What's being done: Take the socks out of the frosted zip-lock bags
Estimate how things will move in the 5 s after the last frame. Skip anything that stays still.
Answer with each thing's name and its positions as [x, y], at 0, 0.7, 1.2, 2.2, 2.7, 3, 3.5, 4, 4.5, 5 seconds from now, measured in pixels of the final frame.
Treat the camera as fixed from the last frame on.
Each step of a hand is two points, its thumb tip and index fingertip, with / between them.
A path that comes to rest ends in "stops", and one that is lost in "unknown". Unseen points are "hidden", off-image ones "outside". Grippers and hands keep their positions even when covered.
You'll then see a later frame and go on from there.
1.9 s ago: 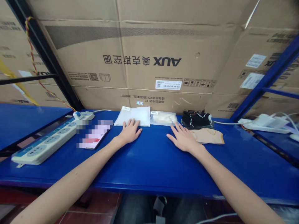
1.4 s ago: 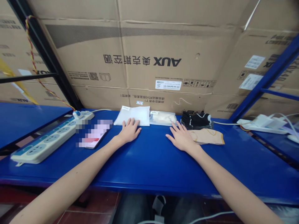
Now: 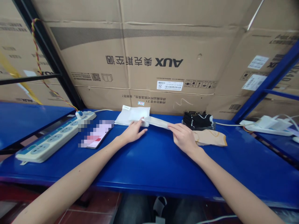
frosted zip-lock bag: [159, 123] [162, 128] [158, 127] [163, 128] [163, 128] [164, 127] [164, 126] [163, 126] stops
bundle of cream socks with blue cuffs: [160, 123] [163, 128] [159, 127] [163, 127] [164, 127] [164, 126] [165, 126] [163, 125] stops
left hand: [146, 130]/[145, 120] [150, 131]/[155, 130] [151, 132]/[156, 126] [152, 142]/[155, 127] [153, 140]/[155, 129] [154, 137]/[155, 130] [155, 136]/[156, 136] [154, 136]/[154, 138] [152, 133]/[153, 136] [153, 137]/[159, 131]
right hand: [175, 131]/[166, 128] [177, 137]/[169, 126] [173, 133]/[164, 123] [165, 135]/[161, 135] [158, 142]/[155, 141] [160, 137]/[157, 136] [161, 136]/[158, 135] [162, 136]/[158, 135] [165, 132]/[162, 131] [163, 136]/[160, 136]

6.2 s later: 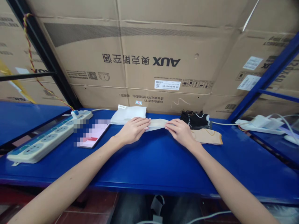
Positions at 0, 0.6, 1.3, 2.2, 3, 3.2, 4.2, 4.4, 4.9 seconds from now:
frosted zip-lock bag: [156, 124] [156, 123] [155, 123] [157, 125] [159, 128] [160, 129] [158, 135] [157, 134] [160, 135]
bundle of cream socks with blue cuffs: [157, 124] [156, 123] [155, 123] [157, 125] [159, 128] [160, 129] [158, 135] stops
left hand: [147, 128]/[152, 124] [144, 125]/[148, 121] [142, 125]/[147, 122] [146, 129]/[152, 125] [152, 136]/[161, 129] [154, 139]/[163, 132] [154, 149]/[161, 129] [148, 140]/[152, 127] [150, 141]/[153, 131]
right hand: [167, 127]/[164, 128] [173, 123]/[170, 123] [174, 125]/[171, 121] [167, 131]/[161, 129] [165, 134]/[158, 130] [166, 133]/[161, 132] [162, 137]/[159, 137] [164, 135]/[161, 134] [164, 138]/[158, 132]

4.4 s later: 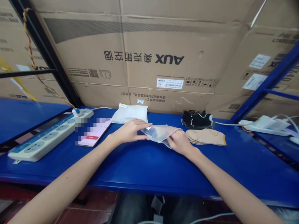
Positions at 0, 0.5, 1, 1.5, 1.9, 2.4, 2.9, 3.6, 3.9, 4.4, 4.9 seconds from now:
frosted zip-lock bag: [159, 133] [162, 134] [153, 126] [133, 115] [134, 120] [138, 122] [139, 122] [132, 112] stops
bundle of cream socks with blue cuffs: [160, 133] [162, 134] [163, 130] [172, 120] [183, 117] [162, 138] [164, 136] [164, 136] [163, 136] [164, 136] [166, 133]
left hand: [150, 140]/[154, 126] [152, 141]/[155, 130] [141, 120]/[145, 118] [121, 110]/[125, 107] [116, 110]/[117, 106] [141, 134]/[143, 124] [142, 129]/[145, 130] [130, 111]/[133, 108] [130, 120]/[136, 119] [136, 124]/[136, 123] [136, 125]/[136, 123]
right hand: [166, 135]/[163, 134] [165, 138]/[159, 131] [174, 132]/[165, 129] [179, 126]/[181, 115] [188, 119]/[189, 111] [163, 143]/[155, 135] [167, 140]/[159, 130] [165, 139]/[159, 130] [165, 141]/[159, 131] [161, 143]/[151, 133] [163, 137]/[154, 132]

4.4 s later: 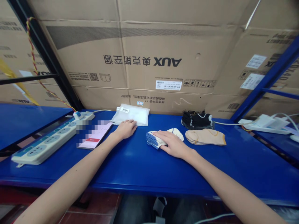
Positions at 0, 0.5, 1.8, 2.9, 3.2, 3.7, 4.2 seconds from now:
bundle of cream socks with blue cuffs: [164, 138] [166, 134] [207, 132] [205, 135] stops
right hand: [161, 145]/[151, 134] [163, 138]/[155, 133] [205, 137]/[197, 134] [197, 143]/[195, 127] [197, 141]/[195, 128] [197, 139]/[197, 124] [157, 131]/[156, 137]

